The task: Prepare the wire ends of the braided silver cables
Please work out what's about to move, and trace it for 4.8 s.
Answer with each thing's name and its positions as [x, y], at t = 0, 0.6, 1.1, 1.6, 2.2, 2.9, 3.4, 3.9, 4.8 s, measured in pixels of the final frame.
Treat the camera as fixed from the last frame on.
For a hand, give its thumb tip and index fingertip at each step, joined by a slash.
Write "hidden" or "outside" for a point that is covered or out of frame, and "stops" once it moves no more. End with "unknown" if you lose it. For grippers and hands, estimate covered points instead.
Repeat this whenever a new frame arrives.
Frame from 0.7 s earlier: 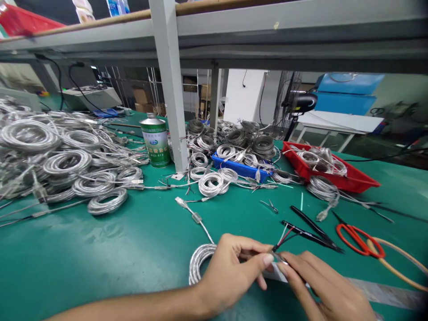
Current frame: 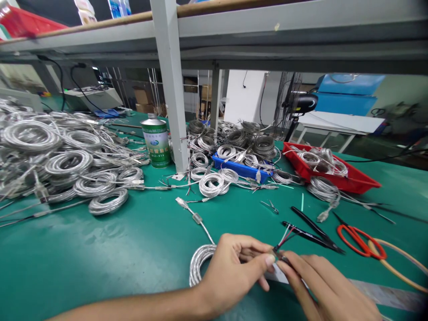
dark metal tweezers: [297, 274] [301, 278] [301, 278] [309, 273] [308, 282] [313, 275] [313, 278] [306, 279] [322, 281]
left hand: [279, 257]/[277, 256] [282, 259]/[276, 254] [279, 258]/[274, 254] [279, 261]/[275, 257] [282, 267]/[282, 266] [280, 260]/[279, 259] [278, 263]/[282, 263] [279, 260]/[282, 264] [278, 260]/[287, 263]
right hand: [290, 280]/[283, 261] [288, 275]/[280, 262] [290, 276]/[280, 259] [285, 265]/[280, 260] [292, 275]/[279, 265] [288, 266]/[280, 259] [291, 270]/[280, 267] [289, 271]/[279, 265] [289, 270]/[277, 248]

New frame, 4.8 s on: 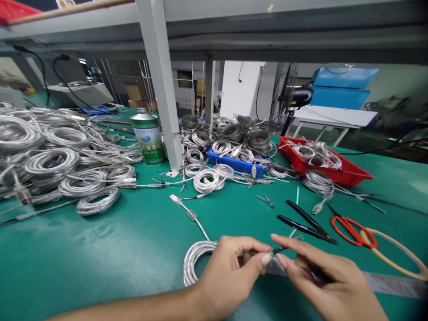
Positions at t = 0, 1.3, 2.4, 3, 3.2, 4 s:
dark metal tweezers: [316, 273] [310, 264] [307, 264] [315, 269] [314, 267] [310, 260]
left hand: [272, 254]/[281, 257] [272, 259]/[282, 260] [273, 264]/[280, 270] [268, 258]/[275, 255] [268, 259]/[276, 260] [269, 256]/[275, 255]
right hand: [283, 264]/[272, 242] [275, 251]/[273, 259] [273, 246]/[283, 271] [276, 259]/[273, 258] [275, 259]/[273, 260] [282, 238]/[276, 250]

